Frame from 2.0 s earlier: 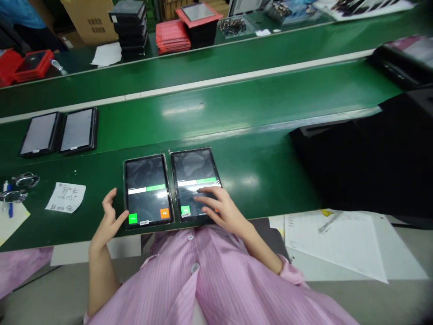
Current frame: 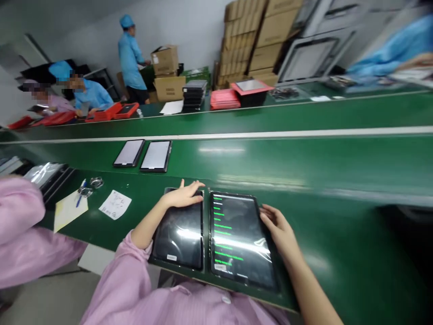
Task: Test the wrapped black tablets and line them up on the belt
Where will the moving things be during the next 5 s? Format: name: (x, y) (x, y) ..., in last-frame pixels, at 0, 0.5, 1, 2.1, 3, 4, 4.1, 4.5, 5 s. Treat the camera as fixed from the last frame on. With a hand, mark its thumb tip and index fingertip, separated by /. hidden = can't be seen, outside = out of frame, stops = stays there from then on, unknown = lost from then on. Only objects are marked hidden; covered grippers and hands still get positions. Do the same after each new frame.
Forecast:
wrapped black tablet: (180, 230) (181, 225) (181, 225) (180, 230) (191, 238) (244, 209) (251, 206) (283, 189) (334, 182)
wrapped black tablet: (240, 238) (245, 238) (246, 236) (251, 240) (266, 243) (277, 236) (293, 230) (284, 165) (331, 159)
wrapped black tablet: (129, 153) (129, 153) (129, 153) (129, 153) (129, 153) (129, 153) (129, 153) (129, 153) (172, 154)
left hand: (206, 200)/(208, 188) (221, 236)/(211, 218) (225, 244)/(215, 216) (169, 208)/(164, 201) (174, 217)/(173, 215) (220, 227)/(221, 219) (230, 217)/(234, 211) (215, 182)/(217, 177) (164, 169)/(170, 165)
right hand: (262, 214)/(262, 209) (281, 251)/(270, 229) (292, 245)/(279, 222) (299, 264)/(286, 242) (305, 254)/(286, 237) (294, 305)/(283, 303) (290, 284)/(279, 274) (267, 192)/(276, 192) (219, 179)/(219, 178)

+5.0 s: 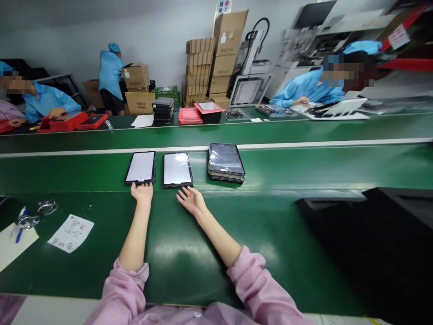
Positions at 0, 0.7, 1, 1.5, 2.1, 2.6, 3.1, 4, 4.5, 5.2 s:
wrapped black tablet: (141, 167) (150, 169) (154, 190) (162, 238) stops
wrapped black tablet: (177, 169) (182, 164) (191, 181) (217, 247) stops
left hand: (134, 183)/(140, 179) (149, 189)/(146, 186) (150, 223)/(147, 216) (140, 284)/(149, 284) (164, 241)/(162, 217) (141, 253)/(138, 238) (146, 264)/(147, 241) (150, 249)/(147, 227) (166, 223)/(165, 213) (177, 229)/(172, 220)
right hand: (186, 189)/(187, 188) (198, 178)/(195, 177) (208, 200)/(207, 201) (264, 276)/(254, 272) (237, 280)/(230, 265) (211, 273)/(207, 251) (218, 266)/(217, 241) (220, 259)/(218, 236) (222, 237)/(220, 217) (216, 224)/(209, 213)

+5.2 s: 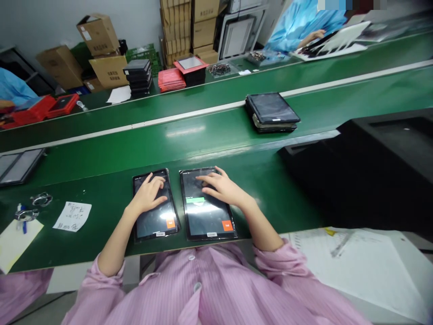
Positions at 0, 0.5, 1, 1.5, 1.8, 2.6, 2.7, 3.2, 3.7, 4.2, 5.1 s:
left hand: (168, 195)/(164, 189) (154, 172)/(156, 168) (166, 161)/(167, 171) (169, 163)/(170, 171) (178, 176)/(181, 177) (171, 177)/(175, 172) (166, 175)/(170, 168) (161, 185)/(166, 162) (161, 169)/(161, 160) (161, 200)/(167, 168) (165, 194)/(172, 185)
right hand: (203, 184)/(196, 175) (215, 171)/(208, 174) (232, 161)/(220, 166) (222, 164)/(218, 172) (222, 165)/(218, 175) (226, 163)/(216, 164) (222, 166)/(212, 165) (212, 181)/(212, 161) (219, 172)/(219, 160) (216, 193)/(220, 172) (220, 189)/(221, 182)

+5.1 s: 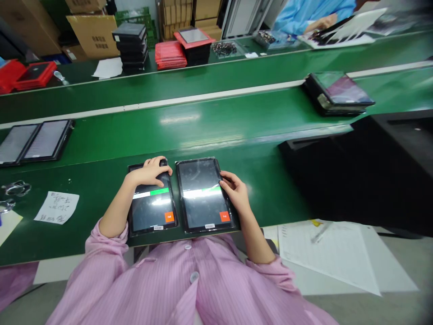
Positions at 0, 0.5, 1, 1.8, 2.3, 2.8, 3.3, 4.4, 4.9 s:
left hand: (162, 185)/(169, 176) (163, 184)/(169, 171) (163, 186)/(170, 171) (139, 176)/(141, 166) (138, 177)/(141, 166) (139, 177)/(140, 169) (140, 176)/(142, 161) (128, 196)/(121, 177) (136, 217)/(129, 194)
right hand: (219, 181)/(220, 174) (219, 180)/(218, 170) (219, 180)/(219, 170) (219, 180)/(219, 170) (219, 180)/(219, 171) (219, 180)/(219, 171) (219, 180)/(219, 171) (231, 186)/(227, 177) (202, 224)/(196, 204)

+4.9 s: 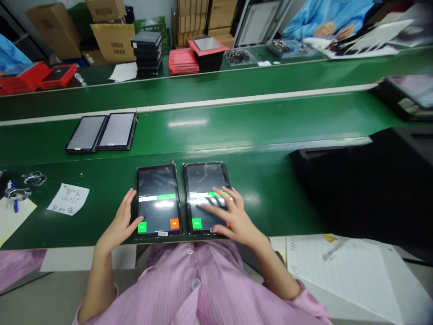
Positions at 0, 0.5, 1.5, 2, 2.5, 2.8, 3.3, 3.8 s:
wrapped black tablet: (158, 200) (158, 202) (157, 203) (157, 203) (167, 186) (173, 176) (211, 193) (258, 128)
wrapped black tablet: (208, 198) (211, 199) (212, 199) (219, 202) (170, 209) (161, 205) (230, 163) (257, 107)
left hand: (142, 214)/(137, 191) (181, 181)/(179, 172) (183, 184)/(189, 181) (186, 204)/(183, 189) (122, 240)/(129, 206) (120, 207)/(133, 192) (196, 154)/(202, 149) (175, 150)/(175, 144)
right hand: (207, 226)/(202, 206) (228, 173)/(225, 168) (227, 183)/(227, 173) (252, 208)/(242, 187) (197, 245)/(193, 196) (190, 227)/(185, 202) (233, 198)/(230, 193) (204, 152)/(204, 145)

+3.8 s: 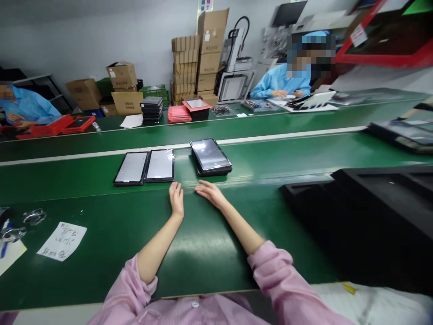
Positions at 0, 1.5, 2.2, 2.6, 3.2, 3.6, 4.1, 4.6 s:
wrapped black tablet: (131, 167) (159, 225) stops
wrapped black tablet: (160, 165) (210, 222) stops
left hand: (174, 186)/(173, 181) (158, 282)/(171, 275) (154, 264)/(140, 233) (144, 250)/(136, 226) (147, 257)/(139, 231) (146, 252)/(132, 229) (148, 243)/(142, 227) (174, 211)/(176, 195)
right hand: (200, 188)/(200, 182) (244, 250)/(238, 271) (225, 248)/(217, 242) (211, 248)/(207, 234) (216, 242)/(218, 221) (213, 238)/(213, 221) (199, 236)/(199, 221) (216, 191)/(211, 191)

